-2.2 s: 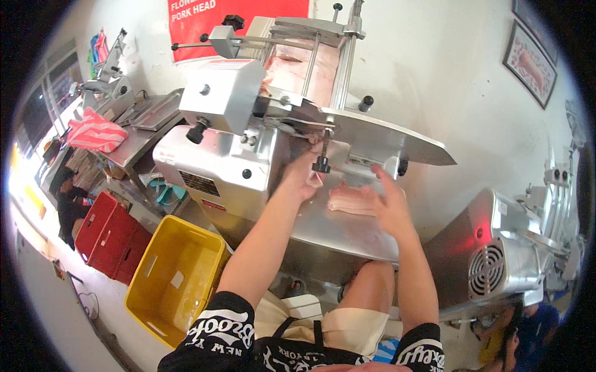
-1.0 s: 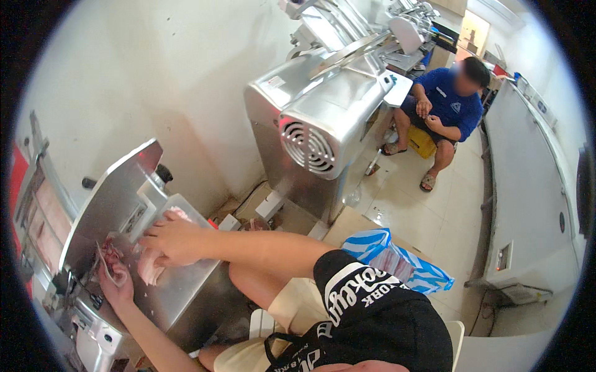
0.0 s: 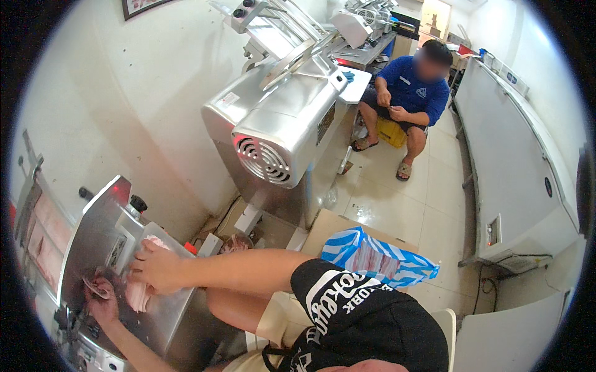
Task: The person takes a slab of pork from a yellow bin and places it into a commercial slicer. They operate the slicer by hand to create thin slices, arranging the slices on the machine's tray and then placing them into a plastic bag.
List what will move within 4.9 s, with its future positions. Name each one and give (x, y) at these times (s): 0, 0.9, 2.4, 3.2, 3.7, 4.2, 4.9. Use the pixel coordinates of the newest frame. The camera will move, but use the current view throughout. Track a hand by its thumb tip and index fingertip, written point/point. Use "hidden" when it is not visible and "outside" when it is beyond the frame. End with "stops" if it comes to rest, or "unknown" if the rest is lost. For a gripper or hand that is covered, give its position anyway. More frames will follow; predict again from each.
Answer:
left hand: (87, 285)/(92, 276) (85, 295)/(86, 284) (89, 277)/(91, 274) (130, 290)/(125, 284) (92, 278)/(95, 274) (128, 264)/(123, 252) (95, 253)/(94, 253)
right hand: (151, 293)/(132, 279) (145, 290)/(130, 278) (153, 278)/(134, 263) (147, 245)/(139, 233) (154, 274)/(135, 264) (123, 250)/(114, 235) (150, 268)/(133, 255)

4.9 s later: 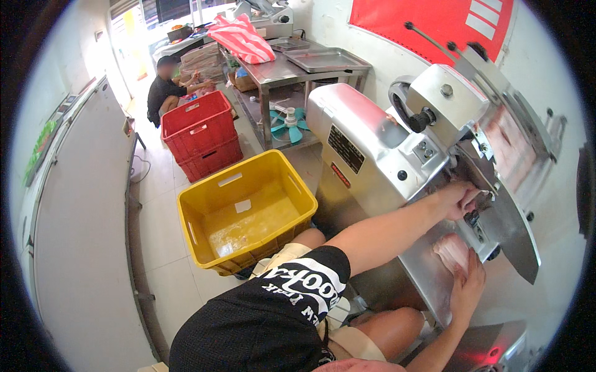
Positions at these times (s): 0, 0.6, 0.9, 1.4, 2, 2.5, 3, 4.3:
stack of pork slices: (453, 255) (453, 255) (453, 255) (453, 255) (453, 255) (453, 255) (463, 265) outside
left hand: (475, 190)/(475, 190) (473, 250)/(476, 242) (462, 201)/(462, 201) (456, 180)/(461, 190) (454, 233)/(456, 223) (458, 177)/(464, 186) (471, 235)/(475, 226) outside
right hand: (461, 269)/(474, 252) (482, 259)/(491, 251) (474, 273)/(486, 262) (457, 273)/(475, 255) (481, 274)/(491, 266) (437, 292)/(439, 284) (433, 286)/(432, 282) outside

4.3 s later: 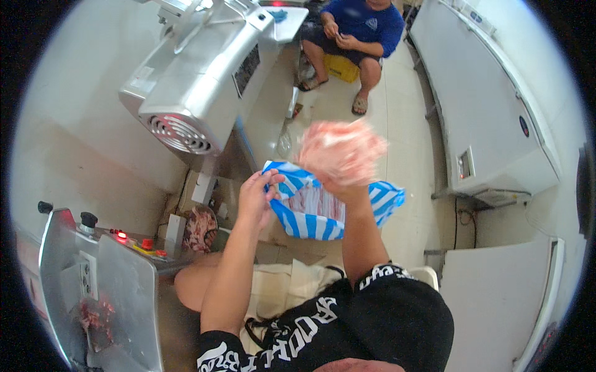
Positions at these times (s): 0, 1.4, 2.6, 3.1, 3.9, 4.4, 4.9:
stack of pork slices: (342, 152) (318, 206) (316, 211) (309, 213) hidden hidden hidden
blue and white striped plastic bag: (326, 205) (324, 207) (324, 209) (325, 211) (321, 210) (314, 213) (279, 244)
left hand: (275, 176)/(281, 174) (289, 208)/(296, 190) (291, 209)/(301, 192) (286, 207)/(294, 189) (290, 210)/(299, 192) (287, 209)/(288, 191) (91, 318)/(87, 310)
right hand: (306, 178)/(319, 139) (294, 210)/(313, 201) (298, 210)/(313, 199) (316, 207)/(332, 202) (311, 207)/(321, 201) (298, 204)/(299, 199) (172, 195)/(169, 191)

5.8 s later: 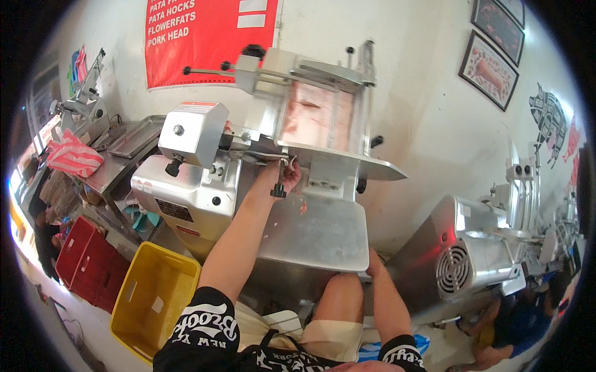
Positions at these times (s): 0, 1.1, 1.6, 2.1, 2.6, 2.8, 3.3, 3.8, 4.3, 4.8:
small stack of pork slices: hidden (318, 225) (318, 225) (323, 226) (338, 226) stops
left hand: (286, 156)/(290, 160) (285, 161)/(288, 161) (276, 172)/(281, 172) (300, 221)/(299, 215) (271, 220)/(275, 204) (279, 220)/(282, 205) (284, 221)/(285, 211) (273, 223)/(273, 218) (267, 222)/(267, 217) (265, 219)/(266, 215)
right hand: (357, 245)/(351, 246) (312, 243)/(316, 219) (317, 241)/(321, 216) (351, 223)/(359, 206) (278, 159)/(274, 160) (282, 164)/(278, 165) (294, 164)/(289, 166) (275, 160)/(270, 157) (262, 166)/(258, 167) (255, 159)/(257, 159)

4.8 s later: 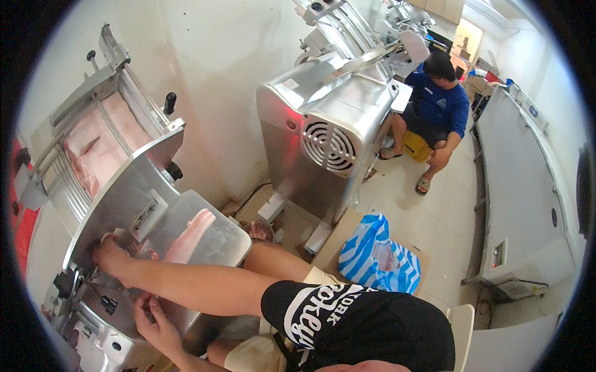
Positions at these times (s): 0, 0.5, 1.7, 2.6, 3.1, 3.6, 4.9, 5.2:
small stack of pork slices: (188, 239) (188, 239) (188, 239) (188, 239) (188, 239) (188, 239) (187, 230) (180, 250)
left hand: (150, 301)/(147, 294) (145, 301)/(138, 294) (140, 310)/(132, 300) (141, 308)/(128, 290) (148, 301)/(127, 293) (156, 298)/(130, 284) (187, 253)/(167, 228) (99, 235)/(99, 229)
right hand: (99, 255)/(100, 252) (100, 267)/(100, 263) (92, 263)/(92, 259) (103, 254)/(103, 246) (103, 251)/(102, 255) (104, 237)/(101, 243) (198, 204)/(197, 180) (187, 252)/(167, 244)

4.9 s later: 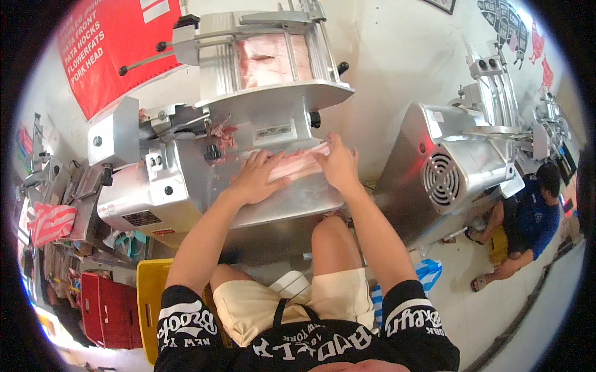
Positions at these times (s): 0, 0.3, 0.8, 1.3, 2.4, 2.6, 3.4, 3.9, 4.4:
small stack of pork slices: (298, 163) (281, 172) (281, 172) (281, 172) (284, 170) (276, 173) stops
left hand: (281, 180)/(280, 152) (217, 120)/(221, 116) (235, 150)/(239, 146) (248, 155)/(250, 152) (267, 172)/(265, 163) (236, 128)/(238, 126) (273, 152)/(275, 147) (220, 121)/(226, 119) (216, 135)/(223, 133)
right hand: (318, 152)/(328, 135) (284, 178)/(273, 162) (283, 163)/(280, 138) (296, 168)/(296, 147) (314, 155)/(314, 140) (288, 173)/(282, 154) (283, 150)/(283, 132) (286, 180)/(282, 158) (285, 180)/(281, 156)

